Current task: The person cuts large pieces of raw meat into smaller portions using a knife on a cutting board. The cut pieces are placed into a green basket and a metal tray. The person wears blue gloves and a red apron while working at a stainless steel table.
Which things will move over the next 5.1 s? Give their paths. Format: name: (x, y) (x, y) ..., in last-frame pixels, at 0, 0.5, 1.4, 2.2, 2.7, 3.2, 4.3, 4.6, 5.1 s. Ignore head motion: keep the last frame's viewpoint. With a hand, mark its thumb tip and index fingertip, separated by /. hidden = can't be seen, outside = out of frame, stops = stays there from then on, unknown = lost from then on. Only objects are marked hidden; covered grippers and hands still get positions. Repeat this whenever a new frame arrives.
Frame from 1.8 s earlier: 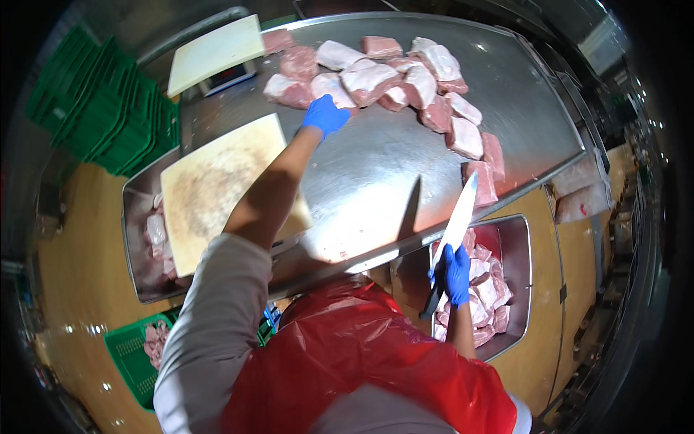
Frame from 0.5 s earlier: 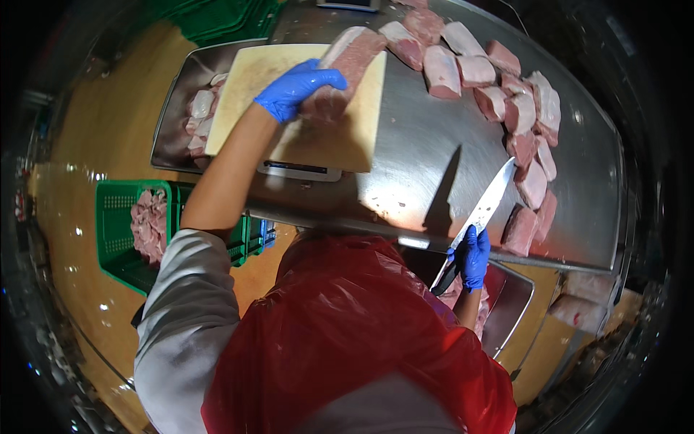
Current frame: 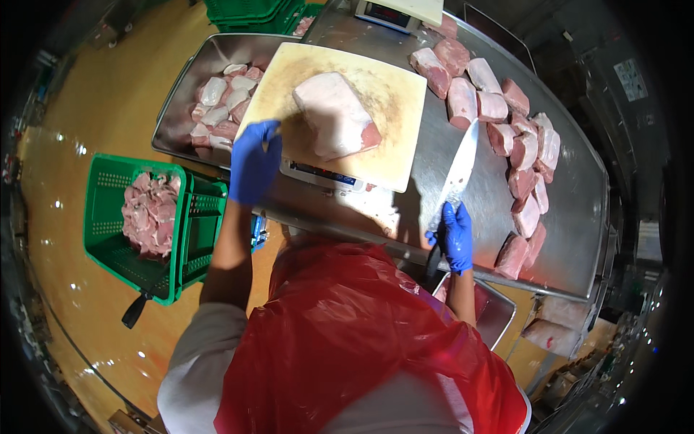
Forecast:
large knife with black handle: (453, 193) (407, 97) (403, 182) (370, 175) (386, 103) (339, 112) (314, 110) (372, 185) (314, 123)
large fat-capped pork piece: (336, 114) (340, 114) (336, 121) (336, 121) (333, 116) (348, 106) stops
broad thin meat slice: hidden hidden hidden hidden hidden hidden (307, 125) (290, 137) (297, 152)
left hand: (283, 132)/(280, 119) (311, 111)/(306, 99) (271, 161)/(265, 152) (279, 165)/(275, 162) (273, 123)/(270, 106) (305, 137)/(304, 122) (310, 128)/(299, 128) (273, 134)/(266, 127) (287, 156)/(284, 142)
right hand: (447, 204)/(441, 200) (410, 94)/(400, 98) (439, 203)/(430, 191) (397, 195)/(393, 182) (385, 106)/(381, 105) (342, 133)/(350, 128) (325, 141)/(333, 132) (404, 231)/(407, 217) (308, 148)/(309, 142)

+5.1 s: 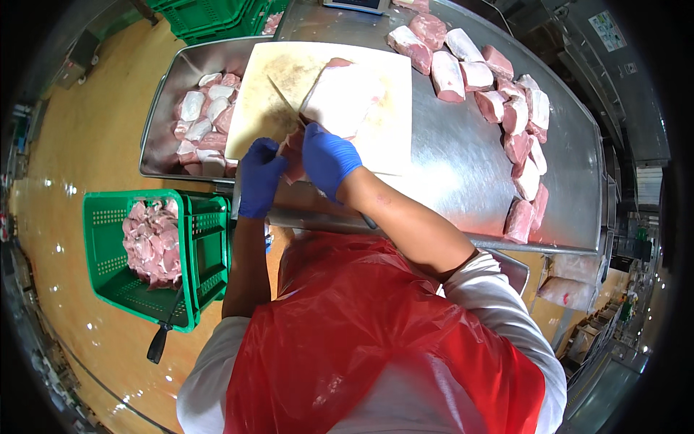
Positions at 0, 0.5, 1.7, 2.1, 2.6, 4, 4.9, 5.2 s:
large knife with black handle: (305, 123) (402, 157) (348, 117) (429, 138) (417, 115) (315, 226) (383, 89) (363, 97)
large fat-capped pork piece: (339, 98) (339, 98) (339, 98) (339, 98) (339, 98) (339, 98) (332, 100) (318, 108)
broad thin meat slice: (293, 155) (144, 242) hidden hidden hidden hidden hidden hidden
small pink meat trimming: hidden hidden (339, 136) (311, 165) hidden hidden hidden hidden
left hand: (283, 160)/(278, 147) (142, 251)/(131, 246) (346, 162)/(346, 151) (305, 177)/(302, 168) (221, 137)/(218, 124) (115, 236)/(118, 233) (318, 79)/(308, 76) (284, 142)/(278, 135)
right hand: (304, 149)/(303, 142) (425, 187)/(427, 182) (367, 136)/(372, 128) (456, 146)/(449, 136) (413, 143)/(416, 141) (352, 228)/(351, 213) (380, 90)/(375, 91) (368, 116)/(370, 114)

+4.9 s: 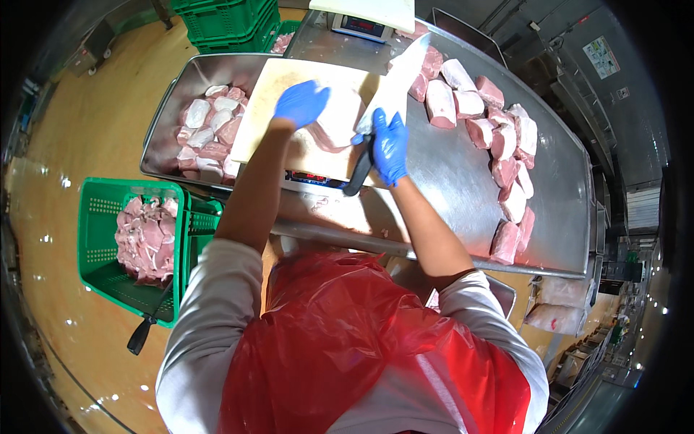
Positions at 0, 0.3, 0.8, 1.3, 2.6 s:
large knife with black handle: (382, 109) (364, 114) (349, 153) (330, 151) (337, 131)
left hand: (323, 96)/(314, 93) (287, 150)/(282, 143) (308, 159)/(304, 155) (298, 172)/(295, 167) (301, 163)/(296, 149)
right hand: (379, 109)/(374, 110) (367, 130)/(369, 129) (376, 162)/(370, 150) (364, 167)/(356, 153) (349, 153)/(352, 143)

